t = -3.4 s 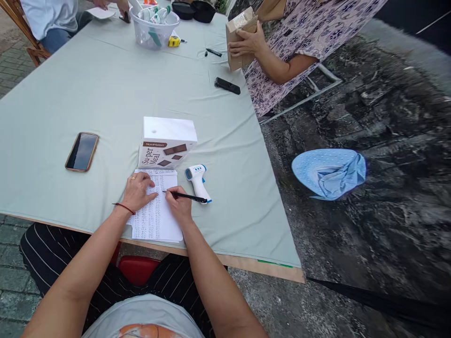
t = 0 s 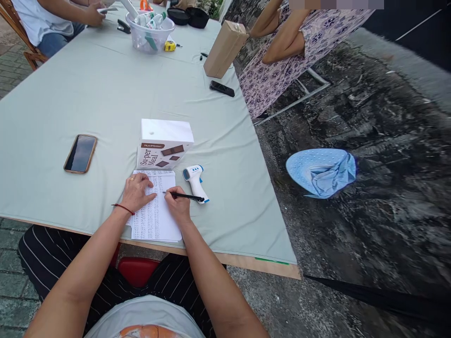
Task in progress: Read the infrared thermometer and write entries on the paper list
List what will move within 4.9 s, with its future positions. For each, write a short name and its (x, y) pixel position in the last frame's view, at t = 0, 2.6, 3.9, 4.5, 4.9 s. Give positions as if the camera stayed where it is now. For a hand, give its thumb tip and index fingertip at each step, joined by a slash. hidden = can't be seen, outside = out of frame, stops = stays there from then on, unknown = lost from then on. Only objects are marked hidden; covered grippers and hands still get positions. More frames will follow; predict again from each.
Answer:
black pen: (185, 196) (174, 205) (174, 205) (174, 205) (175, 201)
white and blue infrared thermometer: (195, 183) (168, 172) (173, 181) (200, 181) (203, 187)
left hand: (153, 194)/(151, 189) (141, 154)/(140, 150) (142, 154)/(141, 150) (143, 157)/(135, 144) (141, 163)/(138, 153)
right hand: (168, 193)/(168, 195) (163, 175)/(156, 176) (166, 186)/(163, 180) (194, 187)/(202, 183) (178, 191)/(169, 185)

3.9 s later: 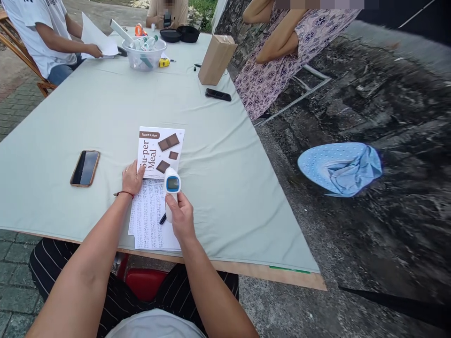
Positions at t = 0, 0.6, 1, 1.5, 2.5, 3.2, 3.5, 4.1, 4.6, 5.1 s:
black pen: (164, 217) (164, 217) (169, 209) (189, 204) (179, 204) (182, 204) (184, 205) (185, 205) (186, 204) (188, 204)
white and blue infrared thermometer: (172, 190) (202, 187) (206, 194) stops
left hand: (143, 165)/(142, 161) (145, 167)/(137, 156) (143, 173)/(140, 164) (147, 188)/(147, 190) (155, 194)/(149, 190) stops
right hand: (166, 195)/(165, 189) (198, 194)/(206, 189) (182, 198)/(172, 193) (177, 199)/(177, 199) (169, 203)/(169, 204) stops

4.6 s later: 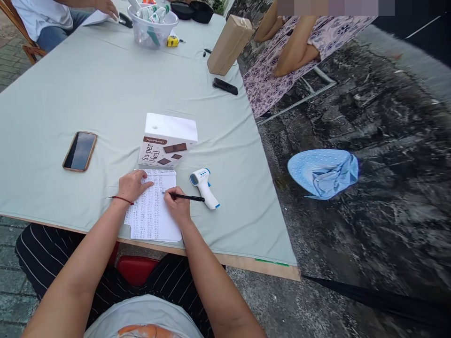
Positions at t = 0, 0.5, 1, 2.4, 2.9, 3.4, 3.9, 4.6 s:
black pen: (185, 196) (187, 196) (187, 196) (187, 196) (189, 205) (164, 196) (176, 208) (176, 208)
white and blue infrared thermometer: (204, 187) (204, 187) (204, 187) (204, 187) (204, 187) (204, 187) (200, 180) (171, 176)
left hand: (151, 183)/(145, 180) (151, 183)/(145, 179) (151, 183)/(145, 179) (151, 183)/(145, 180) (151, 183)/(146, 180) (150, 166)/(136, 144) (147, 152)/(141, 145) (143, 155)/(140, 154)
right hand: (166, 194)/(166, 196) (168, 194)/(167, 195) (169, 194)/(168, 195) (169, 194)/(168, 195) (176, 190)/(173, 188) (179, 194)/(173, 182) (195, 188)/(203, 184) (167, 182)/(164, 189)

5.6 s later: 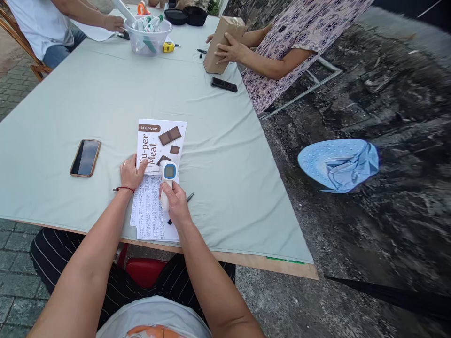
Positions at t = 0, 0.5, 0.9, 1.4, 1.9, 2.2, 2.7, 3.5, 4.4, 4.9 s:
black pen: (186, 202) (186, 202) (186, 202) (186, 202) (215, 190) (200, 197) (193, 197) stops
white and blue infrared thermometer: (168, 178) (201, 185) (211, 180) (210, 184) (210, 189) stops
left hand: (146, 159)/(143, 157) (147, 159)/(144, 156) (146, 158)/(143, 154) (148, 161)/(136, 145) (150, 163)/(140, 150) (147, 169)/(138, 162) (158, 194)/(155, 190) stops
right hand: (162, 181)/(160, 185) (189, 194)/(187, 192) (200, 189)/(206, 181) (195, 194)/(192, 188) (196, 196)/(196, 195) (177, 191)/(177, 189) (173, 194)/(173, 196) stops

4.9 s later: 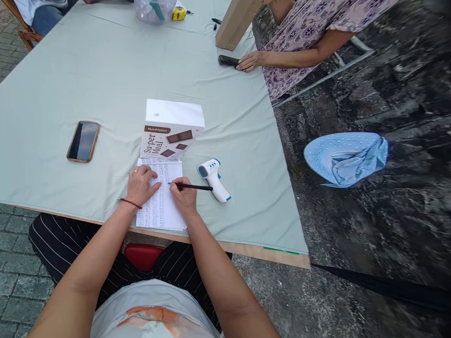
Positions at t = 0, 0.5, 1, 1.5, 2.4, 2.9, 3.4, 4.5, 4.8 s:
black pen: (192, 186) (191, 186) (196, 188) (193, 186) (194, 186) (181, 194) (163, 197) stops
white and blue infrared thermometer: (214, 179) (214, 179) (214, 179) (214, 179) (214, 179) (214, 179) (214, 179) (171, 168) (171, 166)
left hand: (158, 182)/(155, 178) (158, 183)/(155, 178) (158, 182)/(155, 178) (158, 183)/(156, 178) (158, 183)/(156, 178) (155, 178)/(153, 173) (153, 155)/(148, 132) (147, 145)/(147, 143) (148, 145)/(146, 142)
right hand: (173, 184)/(173, 186) (173, 185)/(173, 186) (175, 184)/(175, 186) (175, 184)/(174, 186) (176, 184)/(176, 186) (189, 184)/(185, 174) (191, 183)/(190, 172) (164, 169)/(162, 176) (164, 168)/(162, 175)

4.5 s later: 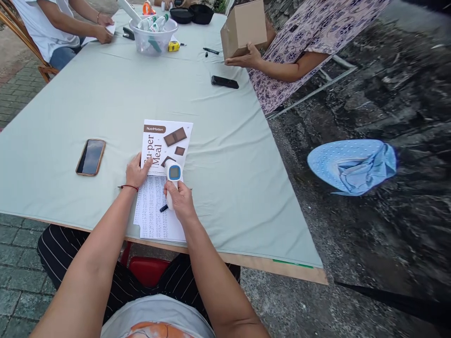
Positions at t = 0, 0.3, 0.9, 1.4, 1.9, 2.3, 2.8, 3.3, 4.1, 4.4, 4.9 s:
black pen: (166, 207) (166, 207) (166, 207) (166, 207) (166, 207) (166, 207) (174, 201) (210, 203) (192, 201) stops
white and blue infrared thermometer: (173, 179) (174, 177) (172, 178) (183, 183) (227, 187) (215, 185) (219, 194) stops
left hand: (151, 158)/(150, 156) (151, 158)/(150, 156) (152, 158)/(150, 156) (152, 159)/(150, 154) (152, 159)/(148, 151) (149, 160)/(137, 143) (149, 161)/(142, 149) (161, 188)/(160, 185) (164, 194)/(163, 188) stops
right hand: (167, 180)/(166, 187) (167, 179)/(166, 187) (165, 180)/(166, 186) (176, 188)/(177, 191) (214, 191)/(215, 189) (209, 195)/(220, 187) (187, 193)/(179, 190) (188, 193)/(189, 193) (176, 197)/(176, 199) stops

